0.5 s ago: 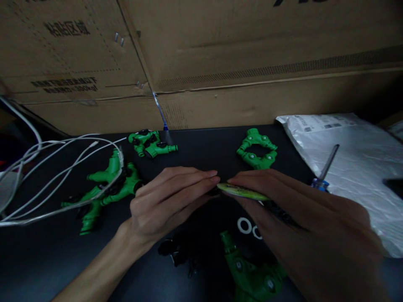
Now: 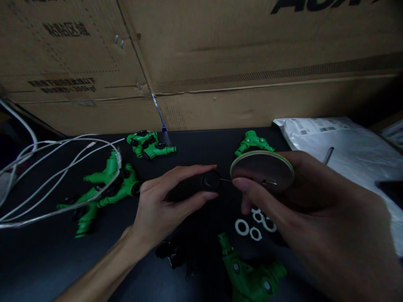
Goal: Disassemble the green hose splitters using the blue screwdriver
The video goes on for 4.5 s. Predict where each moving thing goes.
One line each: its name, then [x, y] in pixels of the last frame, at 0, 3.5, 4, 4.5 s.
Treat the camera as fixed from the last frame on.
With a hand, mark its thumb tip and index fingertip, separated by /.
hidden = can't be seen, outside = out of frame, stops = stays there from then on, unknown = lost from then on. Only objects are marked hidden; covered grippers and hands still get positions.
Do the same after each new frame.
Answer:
round green pin badge: [262, 172] [249, 186] [245, 193] [242, 200]
black threaded adapter ring: [210, 180] [215, 192] [216, 192] hidden
left hand: [211, 194]/[213, 168] [222, 203]/[225, 181] [221, 200]/[222, 180] [224, 212]/[230, 187]
right hand: [236, 184]/[241, 174] [240, 184]/[241, 197] unknown

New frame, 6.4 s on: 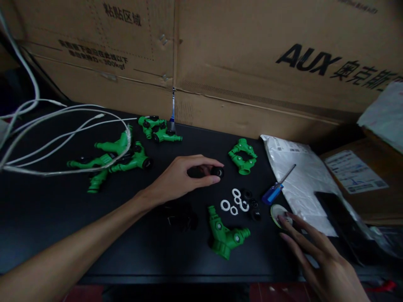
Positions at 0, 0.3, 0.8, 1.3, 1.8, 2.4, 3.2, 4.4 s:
black threaded adapter ring: [218, 172] [218, 171] [218, 166] [219, 175] [230, 173] [248, 203] hidden hidden
white washer: [219, 173] [219, 172] [218, 168] [218, 177] [221, 178] [237, 193] stops
green hose splitter: [225, 238] [225, 238] [225, 238] [225, 238] [225, 238] [225, 238] [259, 177] [250, 159]
left hand: [219, 180]/[223, 168] [218, 180]/[226, 166] [216, 179]/[217, 162] [215, 183]/[219, 178] [219, 182]/[221, 183] [231, 200]/[238, 201] [205, 168]/[207, 170] [206, 172]/[207, 172]
right hand: [285, 241]/[278, 217] [295, 225]/[287, 204] [215, 173]/[211, 157] [215, 182]/[211, 164] [226, 181]/[224, 166] [247, 209]/[243, 196] [262, 188]/[252, 176] [239, 168]/[239, 157]

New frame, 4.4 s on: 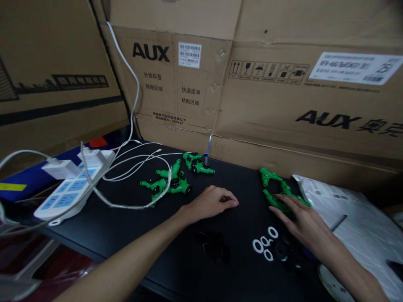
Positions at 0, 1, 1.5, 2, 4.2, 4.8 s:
green hose splitter: [201, 168] [224, 194] [228, 218] [226, 218] hidden hidden
blue-handled screwdriver: [334, 227] [334, 227] [325, 240] hidden hidden hidden
left hand: [238, 204]/[239, 204] [233, 201]/[239, 195] [242, 214]/[246, 212] [244, 228]/[246, 212] unknown
right hand: [272, 206]/[271, 195] [310, 228]/[297, 222] [333, 242]/[303, 232] outside unknown

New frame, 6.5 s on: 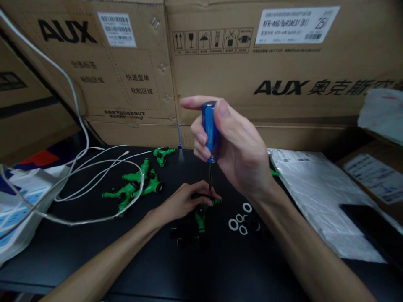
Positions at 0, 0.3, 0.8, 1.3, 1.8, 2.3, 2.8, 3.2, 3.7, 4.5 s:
blue-handled screwdriver: [211, 154] [215, 153] [221, 155] [222, 156] [214, 151] [215, 149] [206, 149] [203, 153] [201, 153] [206, 152]
left hand: [214, 200]/[217, 198] [212, 198]/[218, 198] [211, 194]/[217, 198] [212, 194]/[218, 197] [210, 191]/[219, 195] [214, 194]/[214, 193] [217, 199]/[214, 194] [216, 197]/[214, 194] [216, 196]/[212, 191] [214, 201]/[217, 192]
right hand: [216, 93]/[193, 109] [213, 105]/[206, 117] [221, 99]/[218, 110] [218, 95]/[211, 111] [228, 84]/[193, 109] [194, 106]/[201, 111] [182, 133]/[184, 114] [181, 137]/[182, 110] [178, 134]/[182, 114] [183, 123]/[187, 116]

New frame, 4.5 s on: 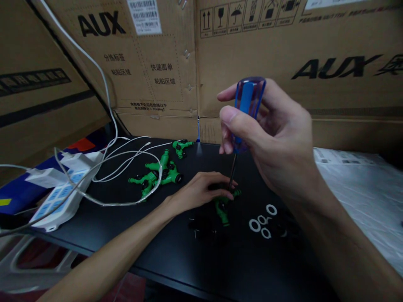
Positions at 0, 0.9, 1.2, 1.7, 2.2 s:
blue-handled screwdriver: [239, 143] [387, 228] outside [385, 250] [393, 256]
small black valve knob: [229, 191] [230, 191] [229, 191] [225, 184] [253, 196]
left hand: [235, 198]/[238, 189] [229, 197]/[236, 191] [229, 199]/[236, 191] [228, 188]/[235, 182] [260, 189]/[258, 202]

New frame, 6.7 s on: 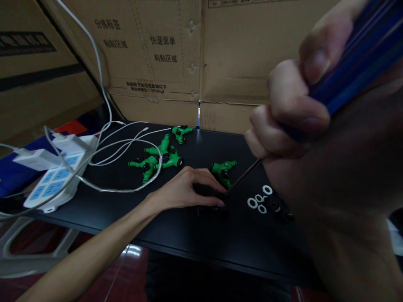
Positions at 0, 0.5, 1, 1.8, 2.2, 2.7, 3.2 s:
blue-handled screwdriver: hidden [348, 124] [258, 221] [249, 219] [244, 224] [241, 222] [240, 220]
small black valve knob: [222, 197] [219, 189] [223, 186] [224, 190] [221, 198] [219, 199] [210, 195]
left hand: [224, 209]/[228, 197] [220, 195]/[224, 189] [221, 193]/[220, 183] [224, 196]/[220, 188] [224, 198]/[222, 196] [222, 204]/[220, 201] [222, 195]/[213, 202]

